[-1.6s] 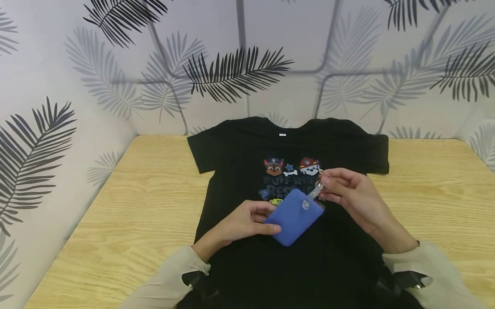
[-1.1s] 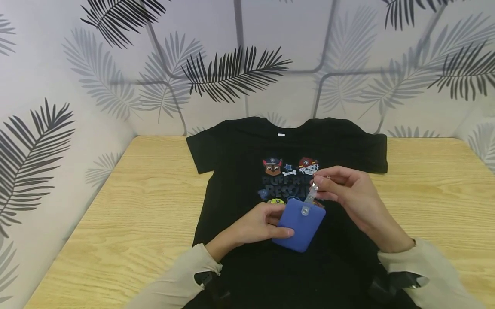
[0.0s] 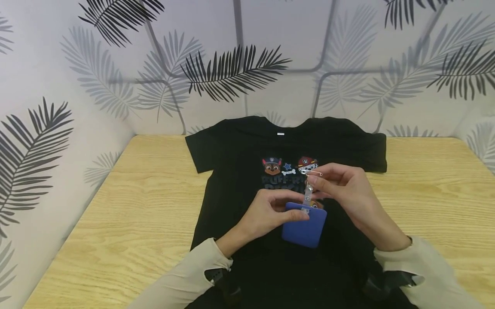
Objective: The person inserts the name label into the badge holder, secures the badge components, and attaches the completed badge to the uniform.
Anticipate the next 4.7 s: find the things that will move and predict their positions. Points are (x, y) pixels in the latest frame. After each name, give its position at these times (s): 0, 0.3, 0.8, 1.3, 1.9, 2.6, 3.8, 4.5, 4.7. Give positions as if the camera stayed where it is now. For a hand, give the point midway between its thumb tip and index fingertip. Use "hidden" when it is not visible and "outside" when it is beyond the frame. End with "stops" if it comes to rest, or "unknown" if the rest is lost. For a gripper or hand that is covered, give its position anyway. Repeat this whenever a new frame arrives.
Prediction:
blue badge holder with pin clip: (304, 225) (304, 225) (302, 227) (301, 227) (305, 230) (309, 235) (314, 217) (309, 223) (312, 219)
left hand: (303, 204) (303, 201) (303, 199) (304, 199) (304, 200) (309, 201) (295, 181) (302, 169) (303, 169)

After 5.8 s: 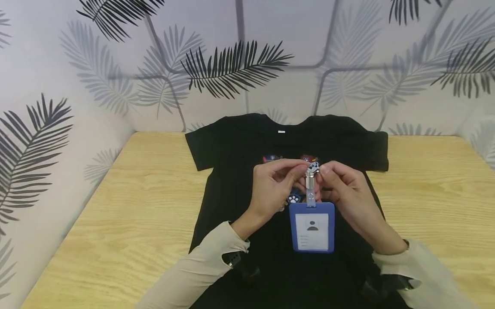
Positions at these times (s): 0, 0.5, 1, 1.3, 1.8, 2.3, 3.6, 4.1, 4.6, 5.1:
blue badge holder with pin clip: (312, 227) (313, 214) (330, 194) (333, 193) (328, 200) (327, 208) (330, 215) (331, 215) (330, 215) (324, 213)
left hand: (304, 167) (307, 158) (319, 146) (322, 148) (317, 155) (320, 161) (327, 164) (326, 166) stops
right hand: (314, 172) (337, 155) (336, 163) (334, 167) (333, 170) (335, 169) (333, 169) (339, 173) stops

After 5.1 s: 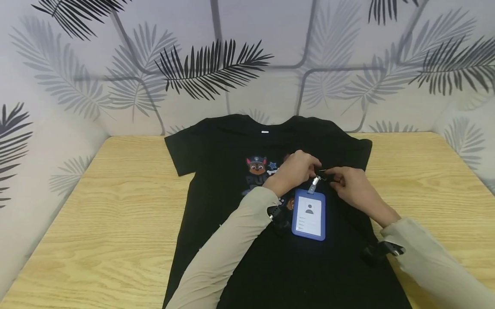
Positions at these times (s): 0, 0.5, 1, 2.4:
blue badge holder with pin clip: (309, 215) (309, 215) (313, 214) (324, 217)

